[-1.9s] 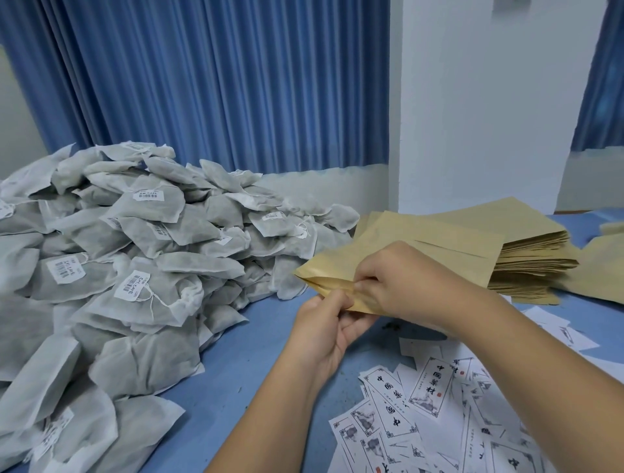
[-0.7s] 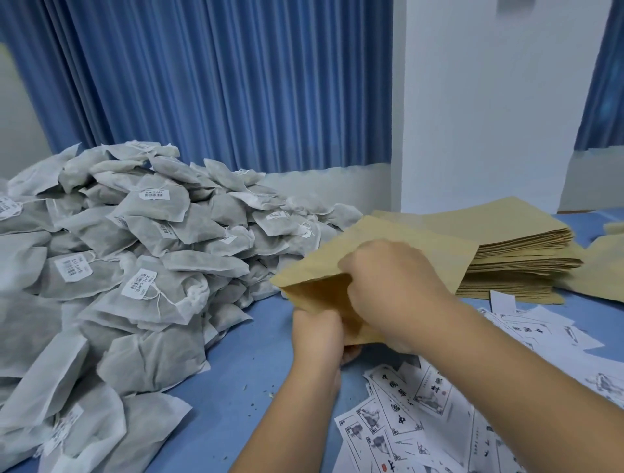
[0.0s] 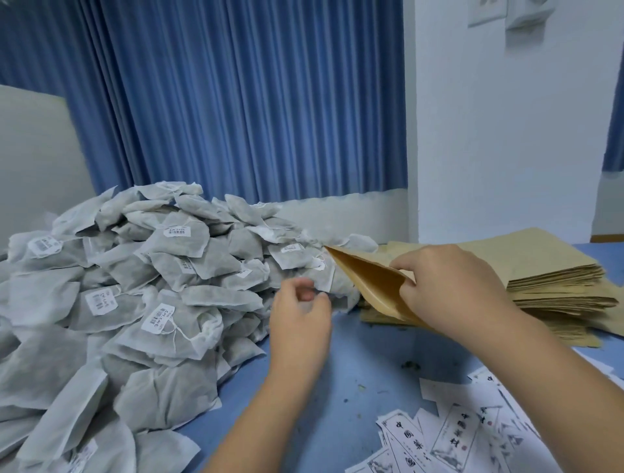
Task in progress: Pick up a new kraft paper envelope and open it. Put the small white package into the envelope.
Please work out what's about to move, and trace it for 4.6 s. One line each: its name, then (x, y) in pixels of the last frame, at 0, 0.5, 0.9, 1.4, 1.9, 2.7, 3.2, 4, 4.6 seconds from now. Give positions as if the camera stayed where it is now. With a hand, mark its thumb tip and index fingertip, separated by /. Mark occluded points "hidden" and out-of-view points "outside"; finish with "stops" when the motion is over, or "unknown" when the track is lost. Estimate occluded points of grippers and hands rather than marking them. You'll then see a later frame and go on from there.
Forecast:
kraft paper envelope: (390, 278) (406, 276) (406, 278) (409, 279) (435, 289) (423, 286) (414, 287) (394, 278) (412, 281)
small white sachet: (291, 256) (287, 245) (285, 239) (298, 242) (394, 287) (393, 301) (411, 308) (409, 294) (408, 293)
left hand: (319, 291)/(315, 283) (303, 268)/(296, 227) (296, 257)/(287, 237) (309, 255)/(286, 219) (380, 317)/(394, 258) (400, 311)/(399, 293) (407, 321)/(414, 280) (396, 319)/(398, 297) (324, 251)/(329, 250)
right hand: (417, 278)/(397, 275) (425, 275)/(413, 272) (423, 277)/(412, 274) (429, 276)/(415, 275) (427, 276)/(440, 291) (423, 281)/(415, 288) (422, 277)/(416, 287) (407, 254)/(392, 251) (422, 261)/(402, 259)

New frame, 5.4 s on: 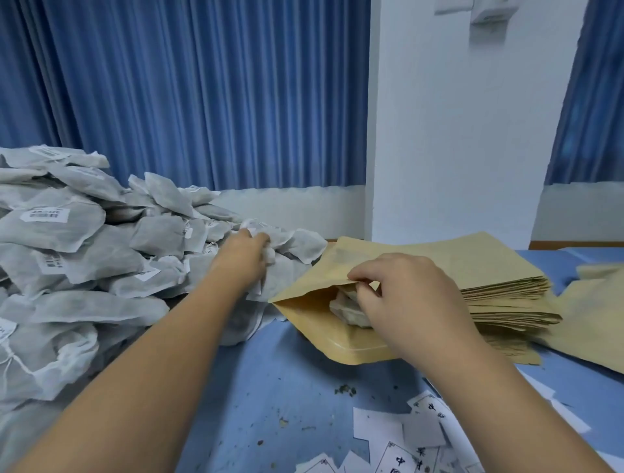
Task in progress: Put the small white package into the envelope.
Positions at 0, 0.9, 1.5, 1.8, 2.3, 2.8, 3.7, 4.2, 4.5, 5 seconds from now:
kraft paper envelope: (356, 293) (362, 295) (359, 295) (359, 293) (363, 296) (363, 296) (352, 276) (340, 281) (336, 280) (339, 295)
small white sachet: (259, 261) (311, 348) (356, 340) (358, 338) (343, 323) (374, 314) (397, 367) (372, 327) (358, 336) (345, 320)
left hand: (262, 251)/(264, 235) (280, 362)/(299, 329) (340, 345)/(339, 334) (317, 394)/(323, 374) (316, 302)/(325, 303) (358, 309)/(361, 311) (353, 354)/(370, 362) (336, 347)/(350, 314) (361, 351)/(354, 315) (336, 313)/(298, 245)
right hand: (364, 280)/(350, 281) (363, 292)/(344, 292) (367, 283)/(351, 289) (358, 281)/(345, 291) (366, 272)/(347, 278) (362, 302)/(380, 306) (352, 267)/(334, 271) (356, 256)/(337, 255) (351, 270)/(334, 270) (357, 262)/(342, 258)

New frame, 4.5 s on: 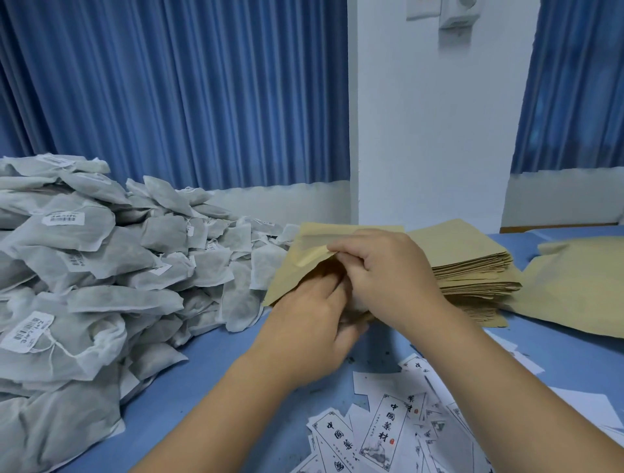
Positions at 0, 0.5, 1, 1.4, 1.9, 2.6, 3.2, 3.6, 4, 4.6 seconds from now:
kraft paper envelope: (331, 261) (334, 275) (342, 279) (367, 274) (391, 270) (338, 270) (340, 272) (354, 271) (351, 276) (346, 273)
small white sachet: (353, 307) (341, 294) (333, 297) (348, 288) (343, 279) (335, 267) (342, 267) (355, 266) (354, 272) hidden
small white sachet: (266, 265) (266, 265) (266, 265) (266, 265) (266, 265) (266, 265) (266, 264) (263, 283) (263, 357) (353, 306)
left hand: (356, 320)/(348, 292) (333, 290)/(296, 235) (313, 277)/(327, 265) (328, 269)/(347, 254) (340, 257)/(367, 241) (289, 255)/(297, 246) (284, 293)/(283, 270) (264, 310)/(261, 294) (251, 371)/(250, 333) (322, 323)/(326, 312)
right hand: (344, 252)/(330, 253) (349, 246)/(336, 244) (334, 267)/(325, 253) (372, 314)/(357, 286) (355, 300)/(353, 273) (375, 261)/(357, 262) (375, 262)/(365, 263) (389, 256)/(379, 257) (387, 260)/(377, 262) (381, 260)/(369, 263)

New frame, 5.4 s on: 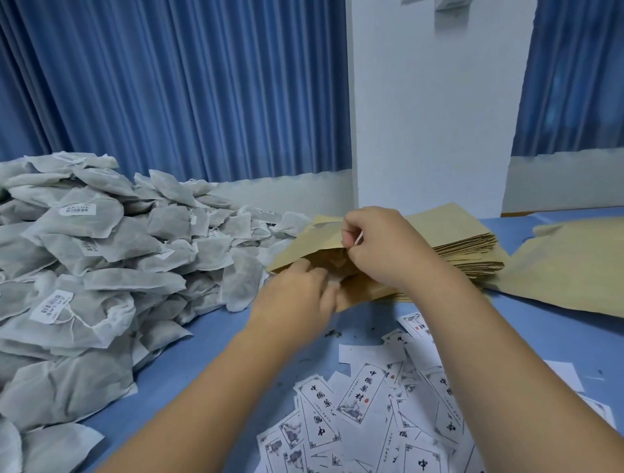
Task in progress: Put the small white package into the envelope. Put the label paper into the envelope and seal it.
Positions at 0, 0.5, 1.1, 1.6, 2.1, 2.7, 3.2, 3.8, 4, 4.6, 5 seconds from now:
kraft paper envelope: (336, 257) (341, 264) (360, 265) (361, 265) (363, 261) (363, 258) (365, 257) (365, 257) (369, 254) (342, 255) (290, 332)
small white sachet: (331, 282) (328, 285) (342, 282) (342, 283) (346, 281) (352, 284) (344, 275) (334, 267) (331, 264) (320, 255) (263, 337)
printed paper label: (361, 392) (361, 392) (360, 399) (358, 369) (397, 311) hidden hidden hidden hidden (357, 275) (308, 356)
left hand: (334, 278)/(323, 279) (292, 281)/(294, 259) (311, 267)/(318, 255) (313, 269)/(321, 254) (316, 264)/(332, 257) (324, 266)/(341, 249) (324, 260)/(343, 248) (324, 261)/(342, 253) (322, 258)/(340, 247) (275, 235)/(292, 238) (188, 335)/(222, 315)
right hand: (362, 246)/(351, 249) (361, 250)/(348, 251) (339, 420)/(358, 382) (359, 368)/(363, 356) (415, 326)/(405, 327) (411, 299)/(397, 288) (400, 296)/(386, 285) (342, 266)/(346, 279) (350, 260)/(337, 266) (384, 320)/(381, 292) (357, 387)/(353, 363)

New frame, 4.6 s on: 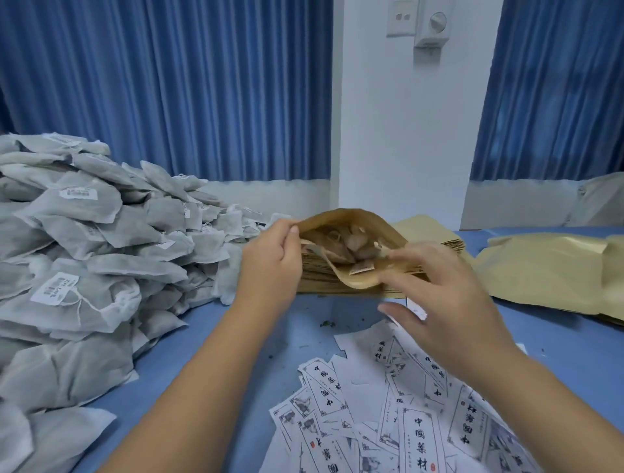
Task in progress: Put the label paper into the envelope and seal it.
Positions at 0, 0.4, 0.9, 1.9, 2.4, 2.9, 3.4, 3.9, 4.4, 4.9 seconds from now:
kraft paper envelope: (351, 249) (334, 323) (325, 442) (311, 404) (319, 407) (329, 400) (347, 400) (359, 399) (372, 396) (354, 388)
small white sachet: (341, 246) (309, 302) hidden hidden hidden hidden hidden hidden hidden hidden
printed paper label: (362, 267) (334, 333) hidden hidden hidden hidden hidden hidden hidden hidden
left hand: (290, 229)/(304, 233) (234, 309)/(263, 293) (287, 457)/(294, 374) (219, 448)/(214, 449) (219, 454)/(224, 450) (269, 446)/(252, 454) (321, 449)/(298, 450) (348, 425)/(337, 423) (285, 420)/(279, 422) (266, 420)/(253, 425)
right hand: (387, 306)/(385, 281) (375, 356)/(372, 336) (373, 421)/(339, 396) (382, 413)/(379, 415) (403, 420)/(397, 420) (376, 426)/(378, 426) (376, 421)/(384, 428) (378, 419)/(390, 428) (395, 394)/(395, 394) (387, 388)/(382, 361)

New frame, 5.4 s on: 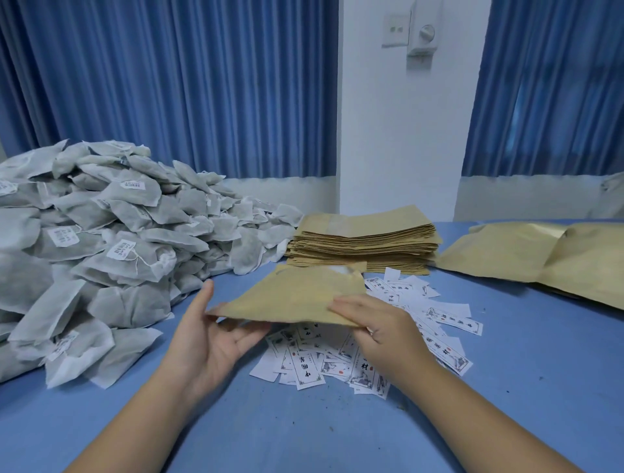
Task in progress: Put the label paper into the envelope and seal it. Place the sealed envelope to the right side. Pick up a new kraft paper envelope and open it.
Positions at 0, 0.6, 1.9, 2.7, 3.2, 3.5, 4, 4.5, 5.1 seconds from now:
kraft paper envelope: (297, 295) (374, 274) (610, 216) (466, 220) (466, 220) (466, 220) (466, 220) (466, 220) hidden
kraft paper envelope: (363, 222) (363, 222) (363, 222) (363, 222) (365, 220) (359, 222) (332, 220) (322, 232) (312, 242)
left hand: (223, 284)/(244, 298) (304, 282)/(313, 274) (543, 236)/(545, 236) (305, 256)/(315, 251) (299, 279)/(310, 275) (298, 276)/(310, 272) (356, 267)/(342, 237) (340, 264)/(341, 263) (298, 252)/(306, 253)
right hand: (356, 324)/(328, 303) (432, 332)/(401, 306) outside (400, 258)/(388, 253) (377, 258)/(382, 235) (386, 236)/(379, 241) (315, 214)/(316, 220) (302, 232)/(300, 244) (298, 266)/(296, 254)

